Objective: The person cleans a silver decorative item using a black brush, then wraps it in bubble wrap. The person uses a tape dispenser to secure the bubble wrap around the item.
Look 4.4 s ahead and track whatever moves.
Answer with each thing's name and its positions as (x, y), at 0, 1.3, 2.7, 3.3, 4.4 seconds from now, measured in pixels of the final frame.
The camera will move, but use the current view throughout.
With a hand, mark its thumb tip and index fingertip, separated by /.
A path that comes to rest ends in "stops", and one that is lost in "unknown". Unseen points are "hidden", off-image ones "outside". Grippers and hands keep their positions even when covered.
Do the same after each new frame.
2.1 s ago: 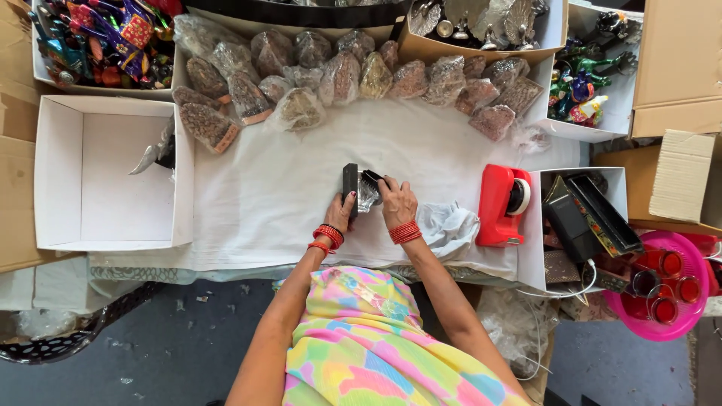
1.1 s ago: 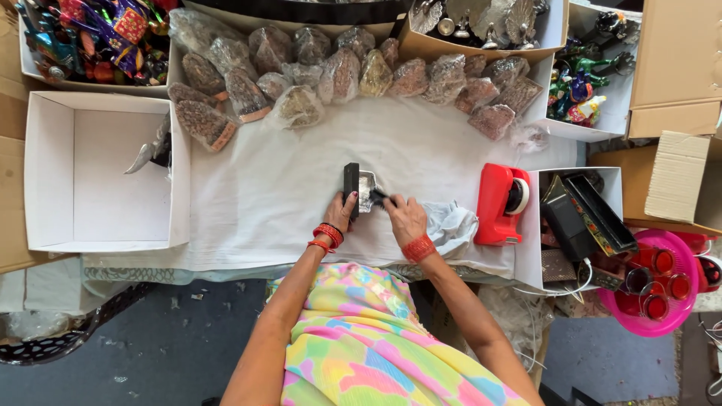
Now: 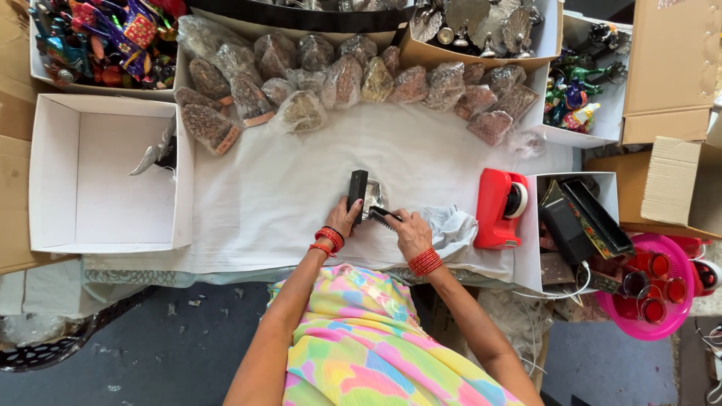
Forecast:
silver ornament on black base: (363, 196) (364, 197) (346, 186) (329, 191) (320, 198)
black brush: (384, 217) (380, 208) (438, 181) stops
left hand: (360, 199)/(354, 208) (360, 199)/(355, 208) (335, 187)/(335, 196) (321, 193)/(327, 206) (313, 201)/(319, 214)
right hand: (403, 229)/(385, 218) (401, 227)/(381, 212) (442, 253)/(472, 238) (439, 286)/(461, 273) (546, 347)/(544, 345)

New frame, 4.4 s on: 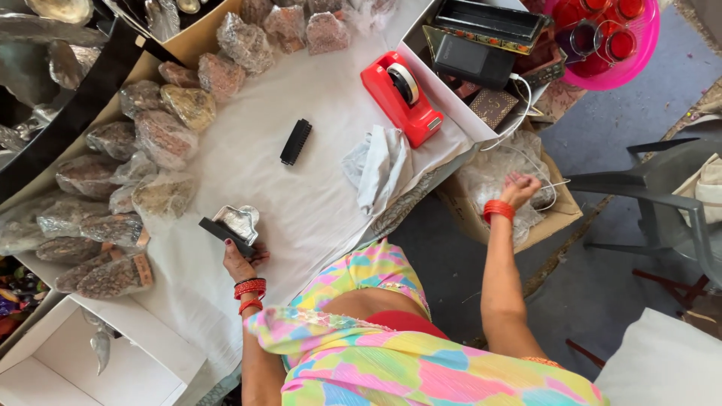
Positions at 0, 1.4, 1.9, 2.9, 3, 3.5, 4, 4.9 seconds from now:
silver ornament on black base: (233, 228) (207, 235) stops
small bubble wrap scrap: (519, 180) (290, 199) (292, 190) (237, 255) (236, 254) (215, 261) (231, 250) (328, 223)
large bubble wrap sheet: hidden hidden hidden hidden hidden (487, 171) (368, 174) (259, 216)
left hand: (224, 239)/(248, 238) (293, 215)/(261, 195) (246, 206)/(237, 211) (276, 234)/(272, 234) (284, 236)/(273, 234) (255, 238)/(245, 239) (281, 234)/(263, 230) (306, 203)/(317, 204)
right hand: (527, 175)/(526, 173) (308, 192)/(293, 154) (331, 142)/(332, 120) (447, 166)/(460, 159) (449, 168)/(456, 160) (515, 170)/(523, 164) (417, 147)/(412, 140) (332, 214)/(311, 211)

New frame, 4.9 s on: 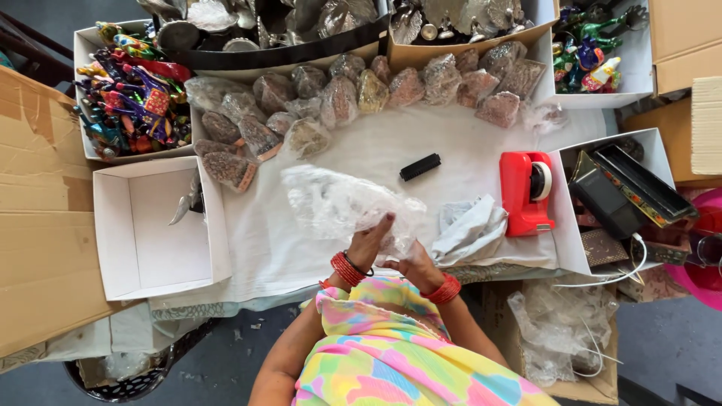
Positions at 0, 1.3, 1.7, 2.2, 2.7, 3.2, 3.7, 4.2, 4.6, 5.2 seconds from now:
large bubble wrap sheet: (347, 205) (302, 194) (301, 188) (314, 167) (357, 158) (390, 145) (385, 135) (382, 140) (363, 146) (345, 142)
left hand: (390, 219)/(395, 226) (334, 213)/(335, 205) (335, 209)/(338, 204) (348, 202)/(346, 198) (394, 195)/(397, 179) (369, 183)/(358, 172) (348, 179)/(354, 179) (330, 190)/(338, 177) (304, 197)/(314, 184) (285, 204)/(295, 190)
right hand: (406, 240)/(389, 227) (513, 270)/(524, 268) (496, 275)/(512, 265) (488, 263)/(493, 262) (372, 212)/(395, 166) (431, 142)/(414, 132) (401, 158)/(429, 117) (447, 125)/(444, 121) (437, 126)/(429, 121) (428, 119)/(432, 115)

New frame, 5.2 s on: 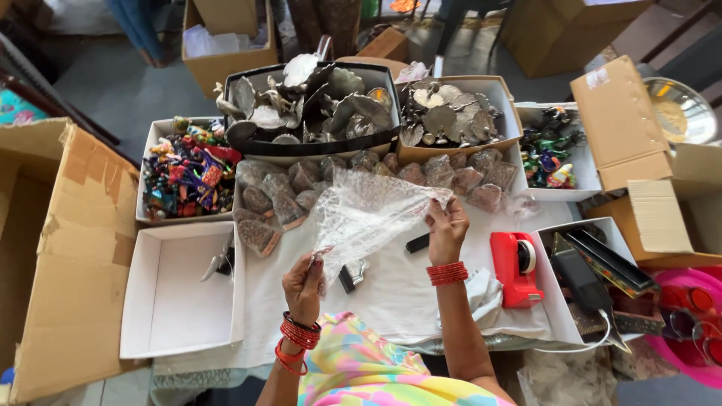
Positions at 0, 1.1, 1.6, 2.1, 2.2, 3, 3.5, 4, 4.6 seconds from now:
silver ornament on black base: (352, 274) (352, 274) (352, 274) (352, 274) (352, 274) (360, 262) (373, 312) (384, 330) (387, 331)
large bubble wrap sheet: (370, 214) (332, 228) (384, 228) (365, 228) (328, 228) (235, 284) (283, 251) (327, 285) (342, 277)
left hand: (318, 262)/(327, 251) (263, 254)/(265, 227) (326, 281)/(325, 266) (339, 288)/(314, 244) (326, 286)/(298, 245) (298, 307)/(281, 262) (327, 297)/(342, 263) (368, 300)/(387, 272) (387, 321)/(382, 295)
right hand: (434, 201)/(438, 198) (422, 220)/(423, 220) (453, 213)/(468, 191) (465, 215)/(470, 205) (461, 229)/(465, 221) (374, 262)/(379, 250) (388, 303)/(384, 290) (399, 303)/(393, 290) (374, 256)/(377, 255)

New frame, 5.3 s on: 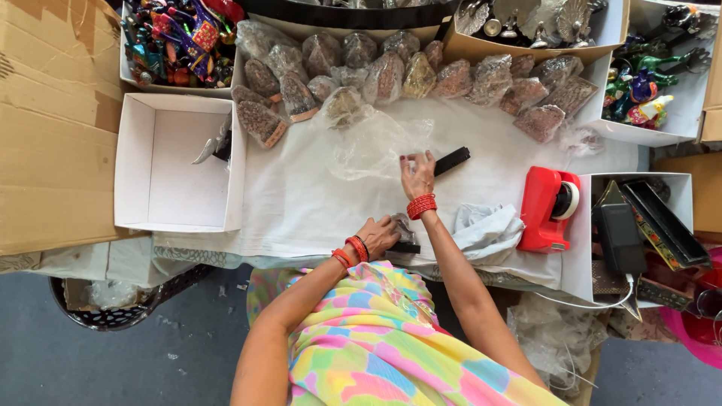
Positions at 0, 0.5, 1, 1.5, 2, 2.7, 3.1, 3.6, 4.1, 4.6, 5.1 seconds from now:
silver ornament on black base: (403, 236) (391, 226) (394, 189) (394, 187) (375, 196) (375, 196) (375, 196) (375, 196) (379, 194) (388, 192) (390, 193)
large bubble wrap sheet: (378, 144) (383, 166) (389, 163) (390, 162) (391, 166) (374, 181) (373, 179) (374, 214) (377, 208) (381, 207) (384, 207)
left hand: (386, 250)/(392, 237) (372, 242)/(380, 227) (377, 196)/(383, 195) (361, 198)/(377, 186) (342, 201)/(338, 186) (339, 182)/(319, 162) (350, 165)/(338, 155) (341, 241)/(350, 236) (382, 229)/(389, 213) (379, 224)/(387, 215) (381, 222)/(393, 217)
right hand: (405, 158)/(412, 156) (403, 216)/(405, 211) (401, 233)/(405, 230) (396, 241)/(402, 230) (399, 233)/(400, 228) (400, 183)/(423, 157) (398, 163)/(397, 153) (418, 230)/(411, 228) (417, 225)/(410, 222) (404, 257)/(414, 224) (411, 241)/(410, 237)

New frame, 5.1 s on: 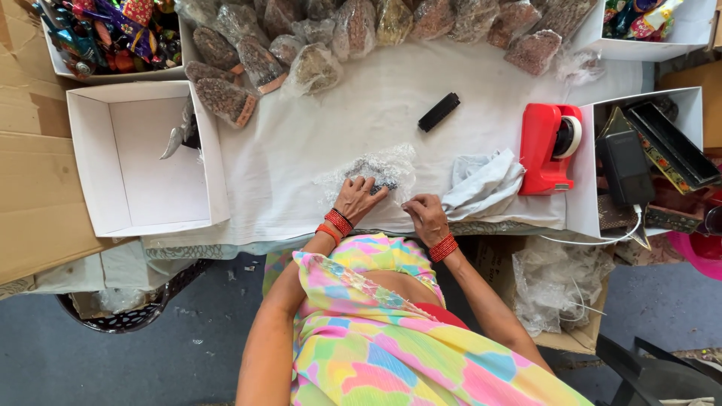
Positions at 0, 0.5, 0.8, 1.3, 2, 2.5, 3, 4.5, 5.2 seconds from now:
silver ornament on black base: (372, 178) (369, 179) (366, 176) (371, 177) (362, 187) (349, 186) (344, 190) (328, 195) (330, 191)
large bubble wrap sheet: (373, 178) (369, 173) (368, 172) (373, 173) (358, 183) (361, 174) (362, 176) (357, 174) (357, 170)
left hand: (372, 195)/(385, 188) (380, 207)/(378, 184) (377, 197)/(388, 182) (378, 193)/(384, 178) (319, 181)/(310, 173) (355, 179)/(356, 179) (348, 172)/(346, 175) (339, 179)/(326, 171) (342, 168)/(335, 159)
right hand: (406, 211)/(405, 206) (394, 171)/(392, 167) (384, 170)/(385, 164) (397, 181)/(386, 174) (389, 196)/(390, 184) (375, 199)/(383, 189) (372, 203)/(381, 193) (372, 203)/(360, 181) (368, 204)/(347, 180)

